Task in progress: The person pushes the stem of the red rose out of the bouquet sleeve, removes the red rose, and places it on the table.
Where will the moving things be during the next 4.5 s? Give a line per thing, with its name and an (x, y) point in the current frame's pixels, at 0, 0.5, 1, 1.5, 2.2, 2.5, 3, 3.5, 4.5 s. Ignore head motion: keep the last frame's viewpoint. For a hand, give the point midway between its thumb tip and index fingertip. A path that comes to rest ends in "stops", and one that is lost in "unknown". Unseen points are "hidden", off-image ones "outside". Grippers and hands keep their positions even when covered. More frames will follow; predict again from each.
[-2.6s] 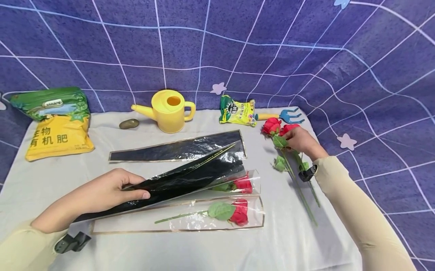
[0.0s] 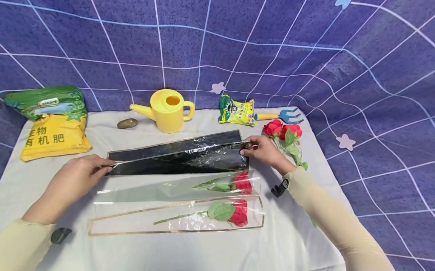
black bouquet sleeve: (182, 161) (181, 162) (202, 171) stops
gray-green bouquet sleeve: (180, 187) (180, 187) (180, 187) (181, 188) (181, 189) (180, 180) (177, 165) (180, 176) (193, 150)
long-stemmed red rose: (221, 184) (221, 184) (221, 184) (217, 184) (216, 184) (216, 176) (216, 161) (214, 162) (235, 132)
left hand: (108, 167) (108, 168) (130, 174) (158, 193) (154, 194) (149, 185) (143, 171) (161, 178) (169, 168)
right hand: (237, 150) (235, 149) (232, 149) (222, 185) (225, 185) (227, 176) (233, 158) (231, 153) (221, 137)

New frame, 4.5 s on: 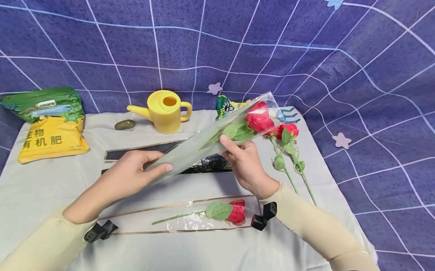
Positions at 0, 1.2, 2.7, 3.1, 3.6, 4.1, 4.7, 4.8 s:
gray-green bouquet sleeve: (190, 150) (194, 150) (202, 146) (202, 146) (200, 145) (202, 142) (198, 152) (197, 153)
long-stemmed red rose: (230, 131) (242, 127) (261, 124) (261, 124) (264, 121) (263, 120) (267, 124) (267, 124)
left hand: (166, 167) (165, 168) (178, 162) (174, 165) (171, 167) (174, 164) (180, 165) (178, 167)
right hand: (218, 136) (215, 132) (203, 140) (208, 139) (214, 134) (224, 133) (207, 145) (208, 144)

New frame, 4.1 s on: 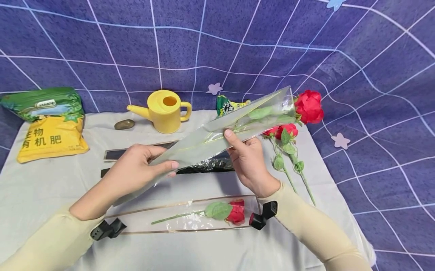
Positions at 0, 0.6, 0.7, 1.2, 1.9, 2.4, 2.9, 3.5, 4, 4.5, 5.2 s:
gray-green bouquet sleeve: (202, 142) (200, 151) (199, 152) (194, 147) (192, 147) (194, 155) (193, 158) (179, 173) (177, 177) stops
long-stemmed red rose: (262, 120) (267, 124) (268, 124) (267, 120) (252, 124) (252, 135) (252, 136) (307, 124) (316, 143) (275, 161) (271, 159)
left hand: (174, 164) (180, 165) (178, 166) (174, 169) (160, 172) (159, 178) (152, 182) (142, 192) (141, 192) (143, 196) (147, 197)
right hand: (224, 133) (207, 145) (208, 144) (210, 142) (256, 137) (265, 132) (265, 130) (326, 113) (315, 127) (268, 145) (262, 141)

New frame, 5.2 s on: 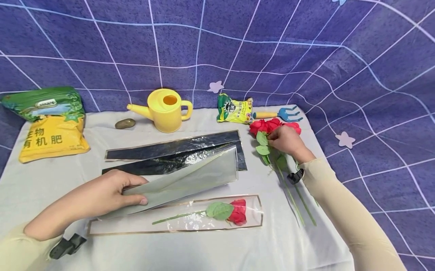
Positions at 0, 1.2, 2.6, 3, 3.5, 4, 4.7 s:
gray-green bouquet sleeve: (175, 183) (170, 173) (195, 181) stops
white gold-edged bouquet sleeve: (181, 217) (181, 217) (179, 217) (177, 220) (166, 193) (176, 184) (191, 158)
short-stemmed red rose: (211, 212) (211, 212) (212, 212) (211, 215) (210, 184) (211, 170) (219, 141)
left hand: (146, 198) (98, 177) (156, 223) (154, 226) (140, 199) (156, 183) (167, 169)
right hand: (264, 141) (232, 160) (217, 213) (218, 216) (223, 186) (221, 163) (219, 141)

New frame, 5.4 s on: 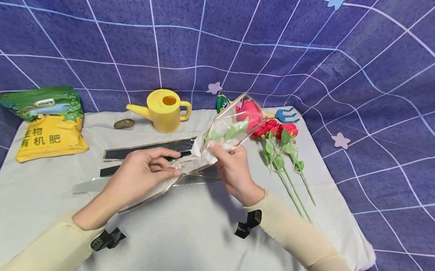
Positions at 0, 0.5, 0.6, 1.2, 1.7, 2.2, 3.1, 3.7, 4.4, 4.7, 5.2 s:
white gold-edged bouquet sleeve: (192, 162) (191, 161) (191, 159) (192, 155) (191, 152) (190, 151) (191, 160) (189, 153) (181, 157) (179, 162) (180, 167)
short-stemmed red rose: (223, 137) (226, 136) (227, 136) (229, 135) (224, 131) (223, 129) (231, 133) (238, 131) (226, 136) (230, 135) (234, 139)
left hand: (176, 164) (171, 168) (168, 168) (179, 162) (177, 161) (178, 164) (176, 166) (176, 168) (169, 167) (168, 173) (170, 174)
right hand: (207, 139) (209, 138) (214, 135) (215, 136) (219, 134) (220, 132) (198, 150) (207, 142) (244, 137) (241, 131) (243, 131)

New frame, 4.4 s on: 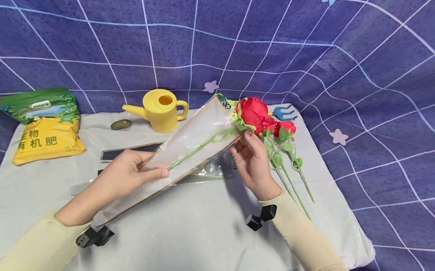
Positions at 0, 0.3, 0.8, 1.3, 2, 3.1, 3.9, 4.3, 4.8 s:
white gold-edged bouquet sleeve: (177, 157) (175, 161) (176, 167) (175, 181) (173, 198) (175, 202) (178, 202) (172, 193) (171, 191)
short-stemmed red rose: (220, 134) (224, 133) (229, 137) (263, 133) (317, 154) (306, 156) stops
left hand: (165, 167) (163, 173) (165, 174) (162, 190) (160, 207) (164, 210) (161, 211) (111, 199) (102, 198)
right hand: (240, 135) (237, 129) (238, 129) (265, 126) (311, 146) (279, 144) (229, 180) (235, 171) (231, 173)

